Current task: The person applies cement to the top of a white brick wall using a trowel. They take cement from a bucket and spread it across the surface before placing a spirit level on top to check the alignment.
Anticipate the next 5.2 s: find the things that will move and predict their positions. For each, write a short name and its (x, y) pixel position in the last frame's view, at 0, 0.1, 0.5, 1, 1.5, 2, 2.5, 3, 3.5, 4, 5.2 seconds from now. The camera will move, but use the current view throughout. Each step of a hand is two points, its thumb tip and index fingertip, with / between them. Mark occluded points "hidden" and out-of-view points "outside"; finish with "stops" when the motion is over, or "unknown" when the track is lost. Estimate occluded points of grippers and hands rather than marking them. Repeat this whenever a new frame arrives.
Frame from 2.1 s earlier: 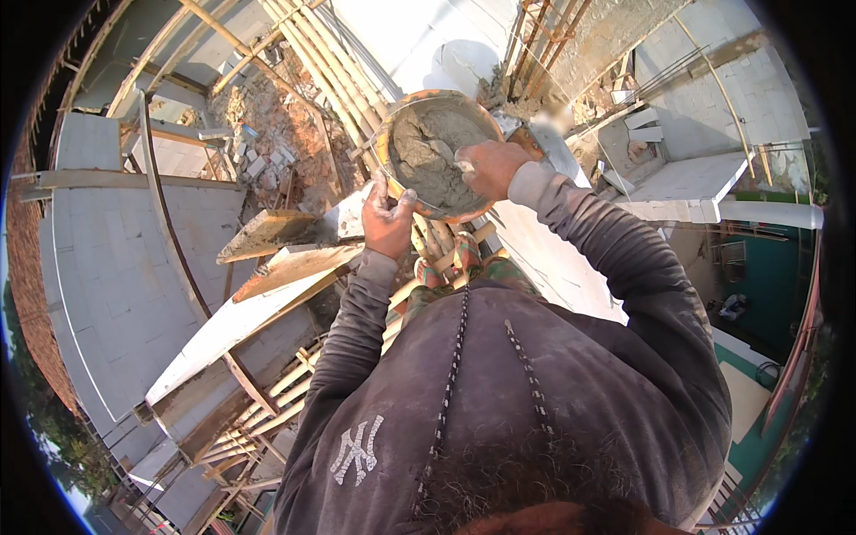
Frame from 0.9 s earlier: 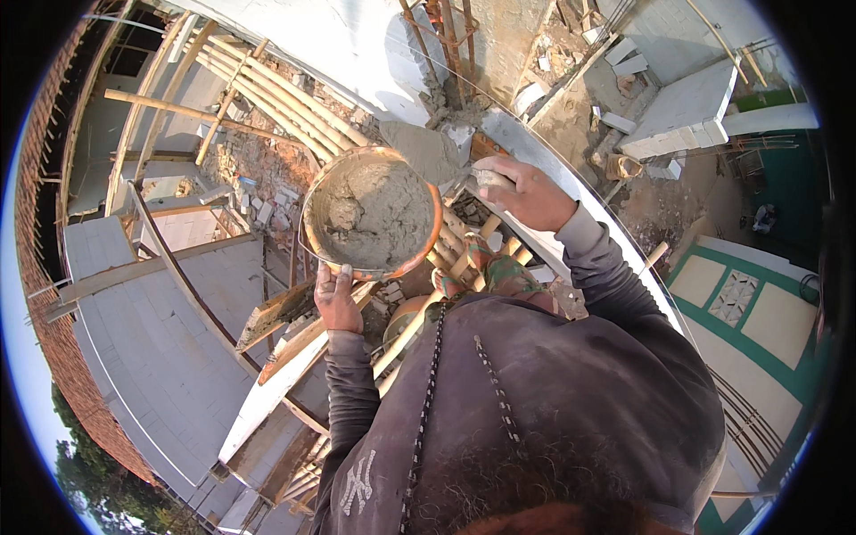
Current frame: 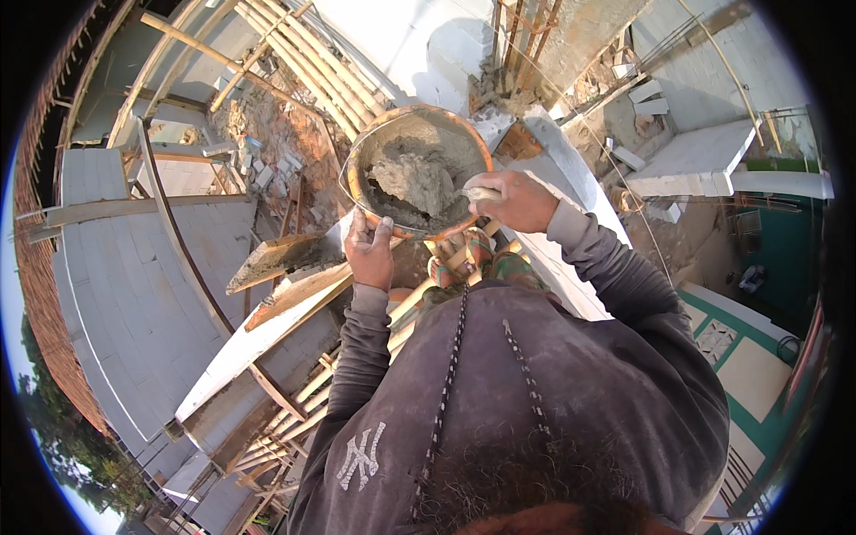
orange cement bucket: (420, 171) (409, 177) (404, 178) (397, 179) (396, 180) (400, 175) (426, 167) (432, 175) (407, 178) stops
trowel with wooden handle: (444, 189) (446, 180) (527, 119) (518, 151) (528, 154) (544, 134) (484, 141) (454, 199) (521, 123) (488, 116) (543, 153)
left hand: (387, 220)/(380, 211) (378, 229)/(373, 219) (371, 228)/(367, 215) (364, 228)/(356, 211) (364, 230)/(351, 214) (362, 223)/(354, 208) (397, 213)/(384, 200) (405, 226)/(392, 217) (372, 227)/(369, 219) stops
right hand: (477, 209)/(472, 190) (484, 200)/(474, 183) (533, 115)/(524, 119) (527, 147)/(520, 152) (536, 158)/(529, 158) (554, 141)/(546, 147) (515, 169)/(510, 143) (481, 220)/(479, 202) (536, 125)/(524, 125) (486, 114)/(479, 119) (543, 152)/(534, 154)

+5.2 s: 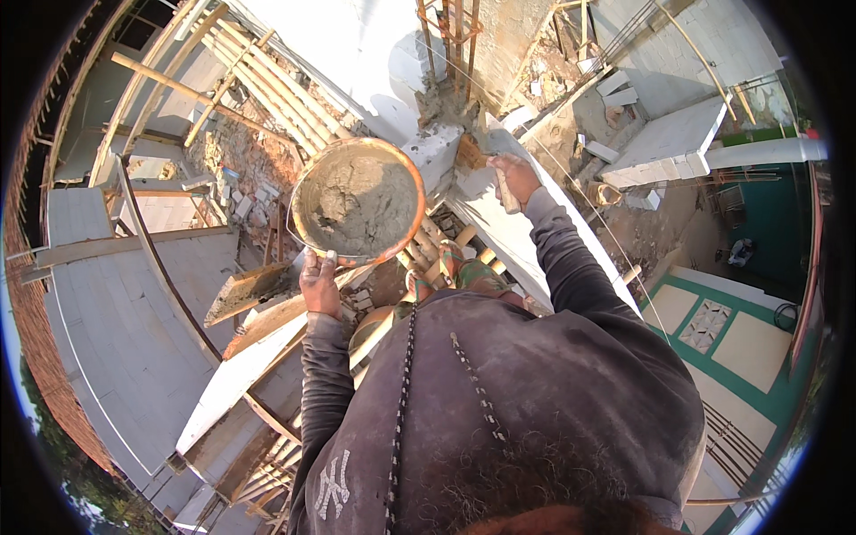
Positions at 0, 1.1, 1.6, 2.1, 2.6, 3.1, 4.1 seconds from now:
orange cement bucket: (357, 201) (358, 195) (359, 189) (355, 192) (334, 203) (316, 212) (337, 206)
trowel with wooden handle: (494, 160) (384, 177) (418, 167) (395, 149) (456, 94) (451, 104) (478, 92)
left hand: (332, 252)/(331, 249) (334, 246)/(324, 230) (335, 238)/(327, 224) (328, 243)/(322, 228) (310, 257)/(306, 248) (306, 273)/(304, 258) (312, 258)/(307, 246)
right hand: (494, 159)/(485, 163) (434, 208)/(422, 172) (460, 202)/(466, 178) (443, 178)/(438, 166) (470, 135)/(470, 116) (474, 141)/(461, 115) (488, 136)/(488, 109)

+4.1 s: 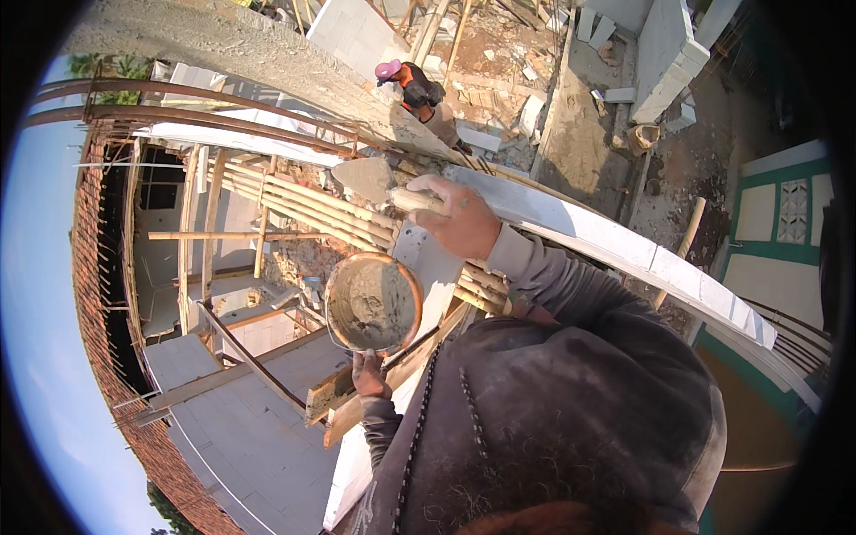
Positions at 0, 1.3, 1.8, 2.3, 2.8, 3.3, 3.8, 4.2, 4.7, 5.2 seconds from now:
orange cement bucket: (373, 304) (385, 287) (381, 291) (382, 295) (383, 291) (384, 291) (380, 296) stops
trowel with wooden handle: (388, 190) (355, 176) (408, 192) (411, 195) (403, 183) (391, 268) (407, 303) (434, 213) (435, 218) (462, 220)
left hand: (369, 352)/(363, 343) (383, 330)/(372, 318) (379, 337)/(371, 326) (378, 342)/(372, 331) (382, 338)/(376, 327) (385, 331)/(380, 324) (383, 339)/(379, 334) (378, 339)/(373, 332) (377, 342)/(371, 331) (374, 346)/(367, 336)
right hand: (416, 222)/(408, 195) (401, 187)/(396, 176) (426, 193)/(416, 202) (429, 198)/(419, 209) (420, 170)/(413, 177) (421, 273)/(419, 253) (435, 307)/(435, 289) (452, 213)/(454, 223) (445, 230)/(450, 236) (473, 239)/(482, 236)

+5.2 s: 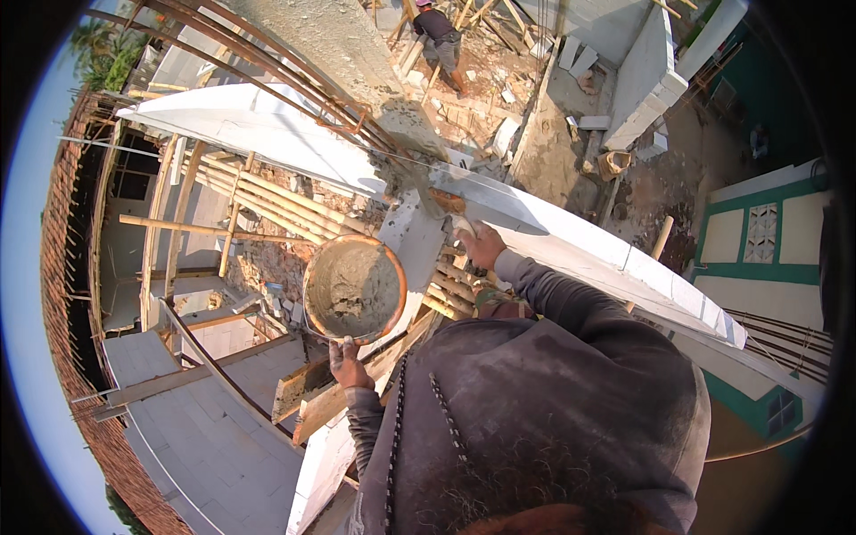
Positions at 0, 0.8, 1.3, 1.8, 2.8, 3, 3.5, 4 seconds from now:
orange cement bucket: (354, 289) (356, 288) (360, 284) (359, 283) (346, 303) (333, 340) (365, 432) (474, 437)
trowel with wooden handle: (444, 214) (419, 183) (412, 181) (362, 273) (352, 256) (353, 282) (365, 421) (480, 438)
left hand: (347, 340)/(340, 331) (350, 338)/(339, 330) (354, 335)/(341, 330) (359, 329)/(336, 330) (308, 281)/(323, 278) (311, 315)/(331, 310) (361, 443)/(371, 435) (478, 459)/(483, 456)
right hand: (455, 232)/(462, 232) (449, 212)/(450, 195) (442, 205)/(447, 189) (398, 255)/(383, 244) (353, 264)/(357, 257) (348, 295)/(356, 285) (344, 313)/(351, 307) (485, 290)/(490, 286)

